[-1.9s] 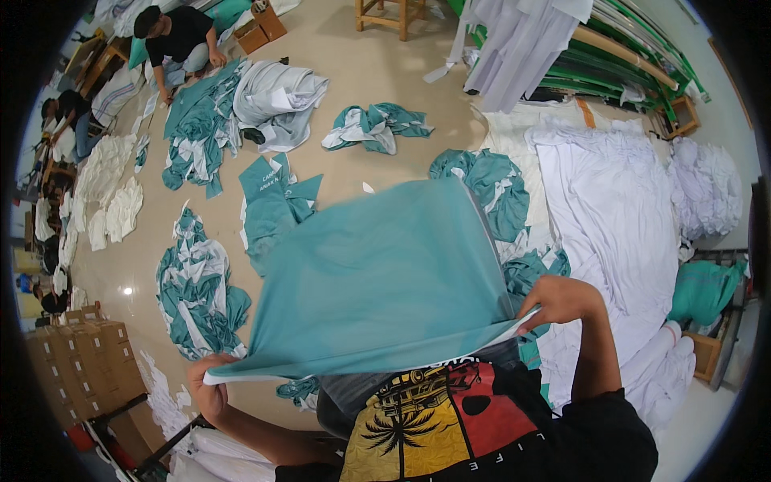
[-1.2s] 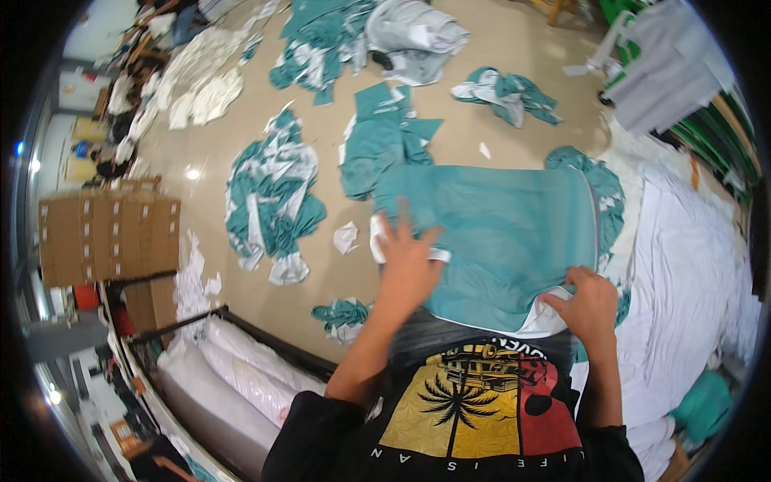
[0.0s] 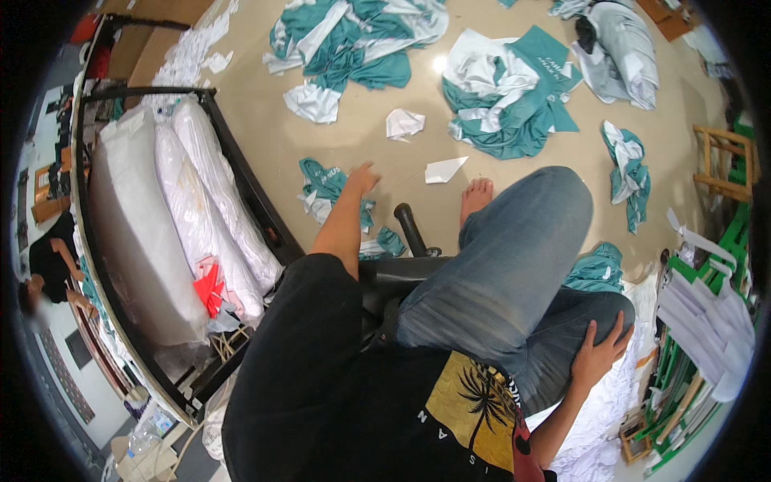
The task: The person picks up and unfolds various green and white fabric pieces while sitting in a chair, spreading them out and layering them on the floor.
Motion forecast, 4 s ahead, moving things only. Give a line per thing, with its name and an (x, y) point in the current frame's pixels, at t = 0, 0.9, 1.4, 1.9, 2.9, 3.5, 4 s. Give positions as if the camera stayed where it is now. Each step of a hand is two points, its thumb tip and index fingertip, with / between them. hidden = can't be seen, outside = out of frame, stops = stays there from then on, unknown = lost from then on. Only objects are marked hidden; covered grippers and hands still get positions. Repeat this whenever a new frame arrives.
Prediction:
teal and white fabric panel with lettering: (383, 246) (376, 231) (395, 175) (502, 166) (570, 421) (560, 327) (566, 333)
left hand: (377, 185)/(378, 172) (367, 222)/(363, 229) (401, 153)/(393, 162) (542, 315)/(538, 289) (441, 361)/(442, 362) (530, 269)/(555, 223) (515, 238)/(514, 229)
right hand: (598, 323)/(624, 312) (605, 336)/(632, 328) (603, 320)/(630, 310) (552, 324)/(605, 287) outside (589, 371)/(617, 355) (591, 367)/(599, 362)

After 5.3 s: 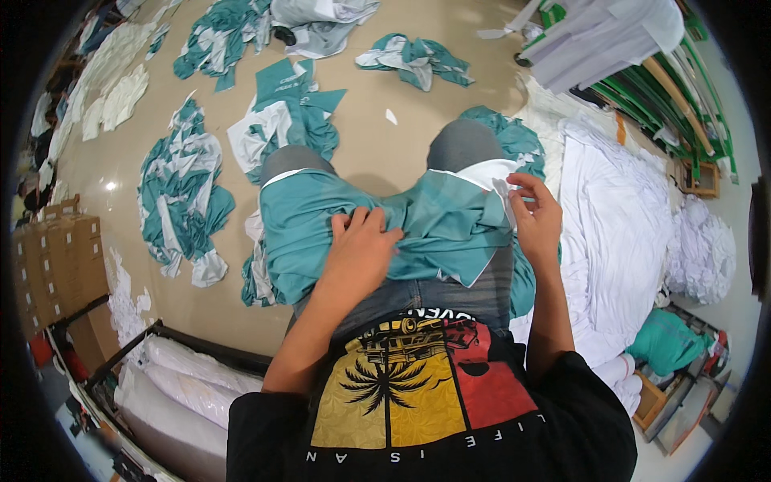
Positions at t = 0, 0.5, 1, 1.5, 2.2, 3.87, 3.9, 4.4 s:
teal and white fabric panel with lettering: (398, 233) (252, 134) (265, 138) stops
teal patterned fabric panel with white back: (255, 268) (255, 268) (275, 275) (278, 277) (319, 170) (326, 213) (321, 212) (331, 209)
left hand: (395, 249)/(401, 226) (193, 110)/(198, 89) (285, 268)/(283, 264) (284, 270)/(276, 273) (327, 299)/(318, 284) (184, 282)/(179, 278) (173, 280)/(167, 276) (244, 294)/(238, 288)
right hand: (517, 193)/(515, 176) (469, 190)/(480, 159) (484, 185)/(492, 156) (472, 174)/(480, 145) (333, 212)/(323, 182) (580, 101)/(585, 84) (571, 101)/(577, 83) (503, 179)/(487, 166)

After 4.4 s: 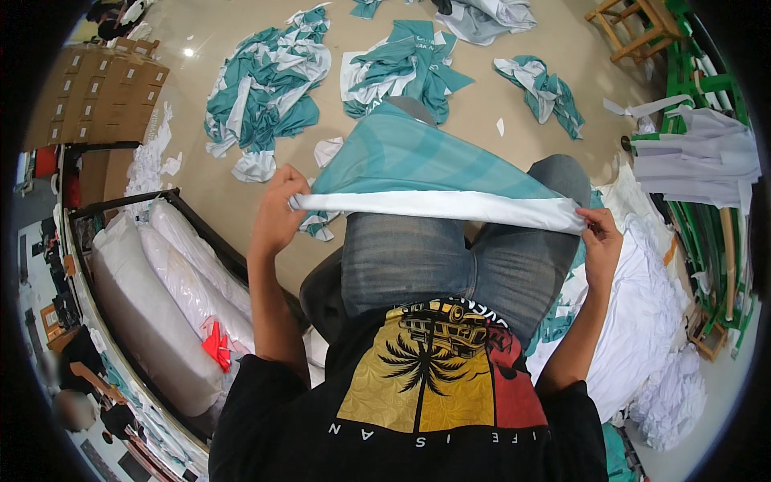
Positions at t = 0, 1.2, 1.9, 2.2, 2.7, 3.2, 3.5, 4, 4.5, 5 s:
teal patterned fabric panel with white back: (428, 175) (402, 178) (401, 182) (410, 189) (601, 296) hidden hidden hidden hidden hidden
large teal swirl-patterned fabric panel: (317, 223) (317, 223) (317, 223) (317, 223) (314, 204) (322, 206) (320, 198) (322, 204) (322, 203) (303, 157)
left hand: (308, 205)/(305, 196) (390, 233)/(348, 166) (403, 259)/(373, 169) (440, 291)/(462, 274) (322, 221)/(317, 220) (324, 228)/(319, 224) (304, 197)/(303, 198) (323, 234)/(320, 236) (340, 219)/(331, 216) (288, 133)/(276, 122)
right hand: (585, 234)/(580, 216) (450, 271)/(453, 257) (457, 246)/(453, 227) (462, 239)/(458, 211) (593, 308)/(584, 305) (574, 371)/(573, 368) (567, 342)/(564, 338) (568, 349)/(565, 345) (598, 338)/(595, 334) (598, 204)/(608, 189)

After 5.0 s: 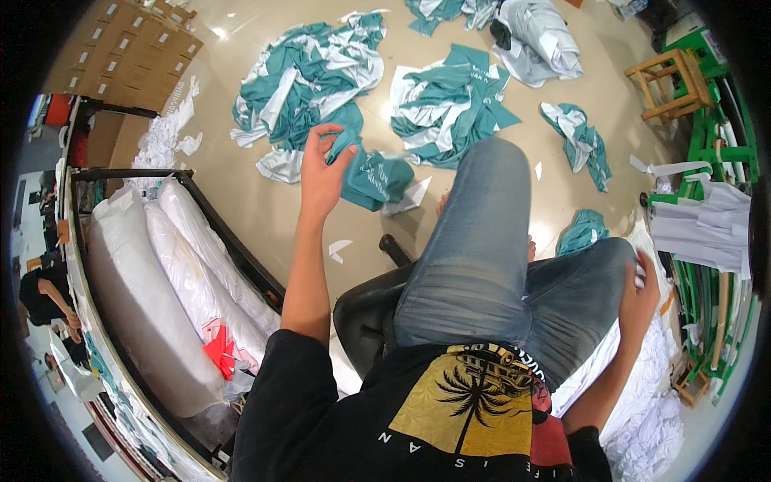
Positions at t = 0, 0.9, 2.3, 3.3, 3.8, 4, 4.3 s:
large teal swirl-patterned fabric panel: (373, 177) (589, 292) (528, 167) (587, 229) outside (641, 437) (671, 284)
left hand: (357, 146)/(344, 131) (534, 202)/(528, 190) (366, 104)/(413, 90) (296, 87)/(363, 74) (246, 371)/(294, 197) outside/(672, 383) (688, 86)/(673, 100)
right hand: (631, 264)/(639, 251) (730, 282)/(737, 252) (612, 219)/(605, 211) (667, 282)/(661, 279) (668, 458)/(676, 446) unknown

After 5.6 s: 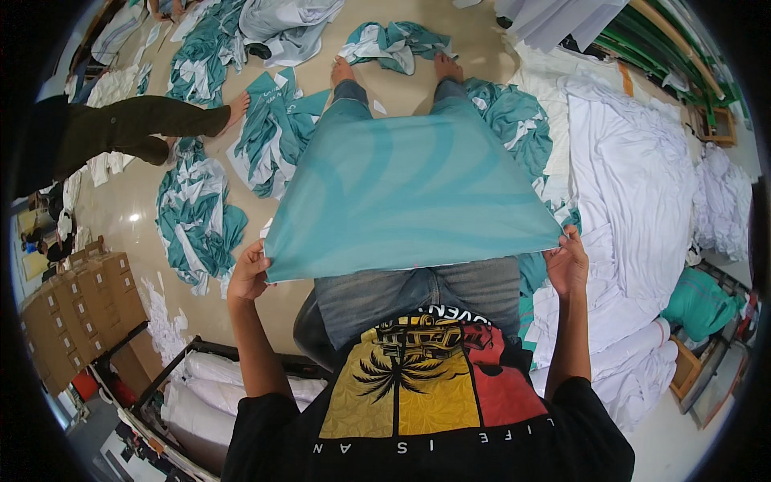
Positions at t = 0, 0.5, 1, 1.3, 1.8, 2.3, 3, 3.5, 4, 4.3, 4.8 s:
large teal swirl-patterned fabric panel: (410, 199) (411, 189) (407, 185) (408, 188) (409, 188) (402, 191) (383, 200) (400, 244) (371, 233) (366, 240) (397, 228)
left hand: (274, 256)/(278, 245) (312, 220)/(325, 225) (309, 149)/(333, 150) (310, 170)/(330, 176) (305, 182)/(317, 185) (306, 229)/(308, 233) (283, 257)/(282, 247) (340, 351)/(339, 346) (356, 366)/(357, 360) (331, 338)/(334, 329) (304, 242)/(299, 247)
right hand: (557, 237)/(563, 233) (529, 208)/(520, 209) (500, 134)/(484, 134) (505, 156)/(493, 157) (513, 167)/(504, 171) (521, 207)/(520, 221) (512, 203)/(513, 191) (496, 201)/(496, 200) (470, 253)/(470, 240) (473, 226)/(474, 224) (526, 237)/(518, 244)

